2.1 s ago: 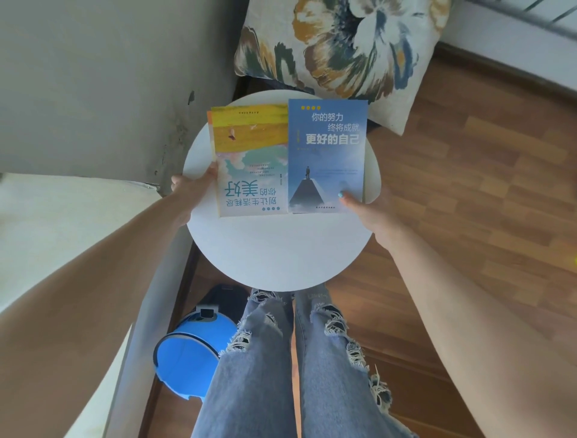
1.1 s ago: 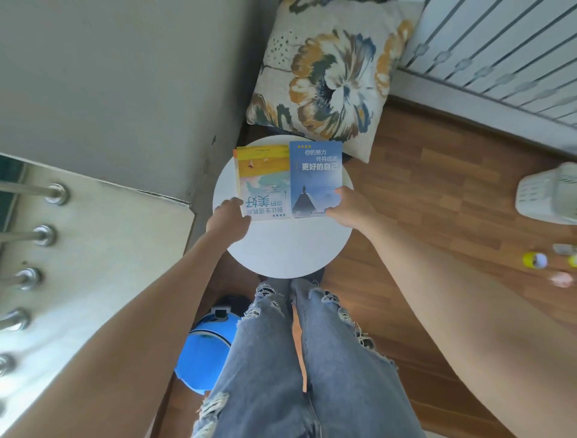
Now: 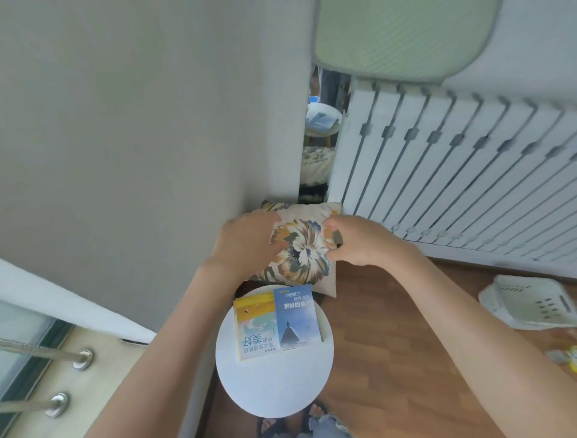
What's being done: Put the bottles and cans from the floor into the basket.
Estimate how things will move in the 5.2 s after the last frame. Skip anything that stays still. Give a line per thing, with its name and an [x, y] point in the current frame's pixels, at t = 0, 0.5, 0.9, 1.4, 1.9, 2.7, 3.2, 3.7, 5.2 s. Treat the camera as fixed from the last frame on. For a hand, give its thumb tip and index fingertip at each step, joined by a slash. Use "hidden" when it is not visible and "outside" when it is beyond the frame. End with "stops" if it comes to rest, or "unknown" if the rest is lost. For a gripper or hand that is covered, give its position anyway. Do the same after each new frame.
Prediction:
left hand: [286, 235]/[282, 213] [316, 168]/[311, 137] [339, 119]/[334, 82] [442, 133]/[446, 86] outside outside outside outside outside
right hand: [329, 253]/[322, 221] [360, 195]/[356, 153] [378, 165]/[382, 115] [478, 183]/[496, 125] outside outside outside outside outside

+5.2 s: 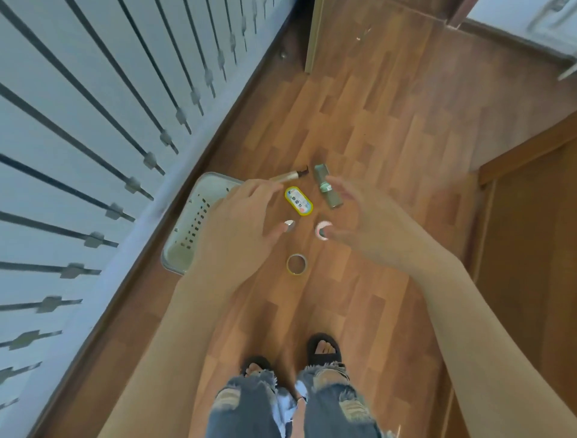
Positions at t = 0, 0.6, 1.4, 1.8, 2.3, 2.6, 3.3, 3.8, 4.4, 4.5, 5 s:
small clear glass bottle with silver cap: [289, 225] [289, 225] [290, 225] [291, 227] [294, 226] [284, 214] [205, 226] [209, 220] [215, 223] stops
yellow tape roll: [297, 265] [297, 265] [297, 265] [295, 266] [305, 254] [301, 230] [234, 213] [229, 215] [236, 220] stops
left hand: [285, 222]/[279, 186] [286, 233]/[284, 215] [292, 233]/[287, 222] [289, 231]/[286, 225] [292, 230]/[287, 223] [282, 217]/[277, 212] [209, 231]/[201, 228] [210, 225]/[204, 223] [215, 227]/[210, 226] stops
right hand: [324, 228]/[325, 177] [304, 243]/[307, 212] [292, 271]/[297, 241] [293, 280]/[293, 249] [302, 268]/[303, 239] [300, 247]/[297, 216] [237, 230]/[225, 199] [230, 229]/[222, 206] [237, 234]/[231, 209] stops

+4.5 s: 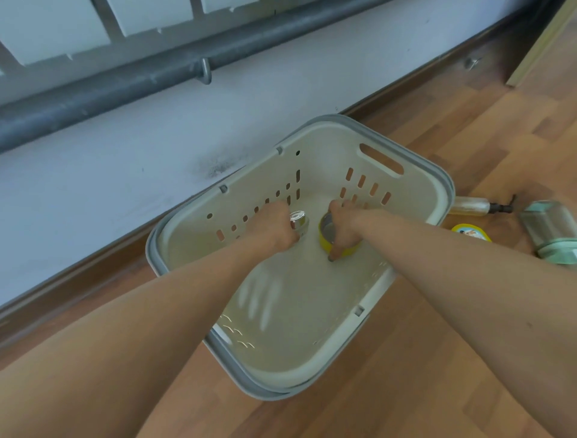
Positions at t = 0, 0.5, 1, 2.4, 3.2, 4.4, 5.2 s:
small clear glass bottle with silver cap: [298, 223] [299, 223] [295, 242] stops
yellow oval labeled tin: [472, 235] [472, 235] [472, 235] [472, 235] [462, 254] [485, 259] [402, 185]
round clear jar with pink contents: [553, 358] [553, 358] [553, 358] [553, 358] [544, 355] outside outside
left hand: [294, 229]/[286, 224] [293, 227]/[288, 215] [309, 210]/[305, 188] [507, 285]/[509, 265] [469, 290]/[509, 257] [539, 315]/[546, 248] [486, 247]/[473, 156]
right hand: [328, 263]/[334, 212] [329, 260]/[328, 210] [344, 231]/[333, 194] outside [545, 379]/[538, 325] outside [567, 270]/[539, 170]

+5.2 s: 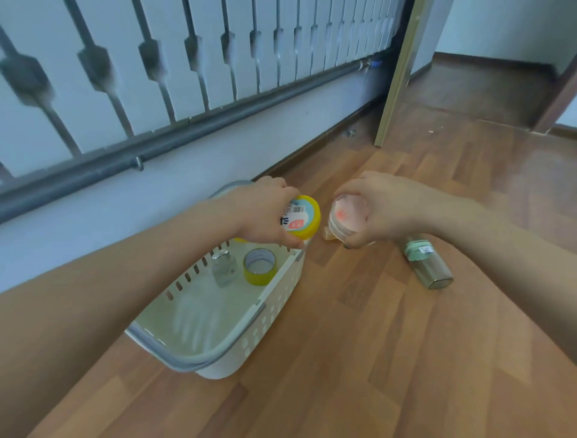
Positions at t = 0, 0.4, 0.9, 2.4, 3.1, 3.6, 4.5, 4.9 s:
yellow oval labeled tin: [281, 219] [209, 249] [206, 295] [206, 320] [201, 319] stops
round clear jar with pink contents: [349, 218] [254, 235] [232, 278] [249, 309] [246, 305] stops
amber bottle with black pump: [330, 234] [330, 234] [330, 234] [330, 234] [330, 234] [330, 234] [357, 228] [352, 230]
translucent green toothbrush case: [422, 256] [422, 256] [422, 256] [422, 256] [422, 256] [422, 256] [413, 247] [413, 249]
left hand: [308, 243]/[301, 196] [226, 272]/[219, 229] [211, 315]/[203, 279] [219, 322]/[199, 305] [244, 240]/[245, 217] [358, 229]/[357, 209] [354, 236]/[346, 215] [341, 237]/[337, 227]
right hand: [341, 246]/[330, 199] [252, 262]/[242, 213] [237, 302]/[227, 261] [234, 322]/[253, 298] [260, 241]/[254, 221] [388, 228]/[384, 207] [406, 253]/[421, 227] [410, 260]/[422, 233]

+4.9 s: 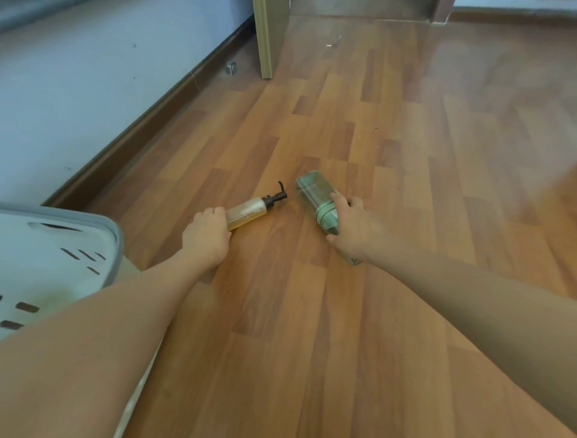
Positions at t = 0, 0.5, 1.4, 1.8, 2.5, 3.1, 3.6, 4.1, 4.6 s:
amber bottle with black pump: [243, 213] [259, 232] [173, 172] outside outside outside outside outside outside
translucent green toothbrush case: [328, 215] [335, 224] [314, 187] [128, 171] outside outside [50, 330] [71, 338] [70, 342]
left hand: [230, 229]/[222, 215] [241, 249]/[236, 241] [184, 233]/[155, 193] outside outside outside outside outside outside
right hand: [327, 233]/[334, 190] [325, 243]/[344, 201] [299, 238]/[344, 143] [77, 253]/[158, 94] outside outside outside/[49, 311] [3, 401]/[80, 290] [6, 409]/[76, 294]

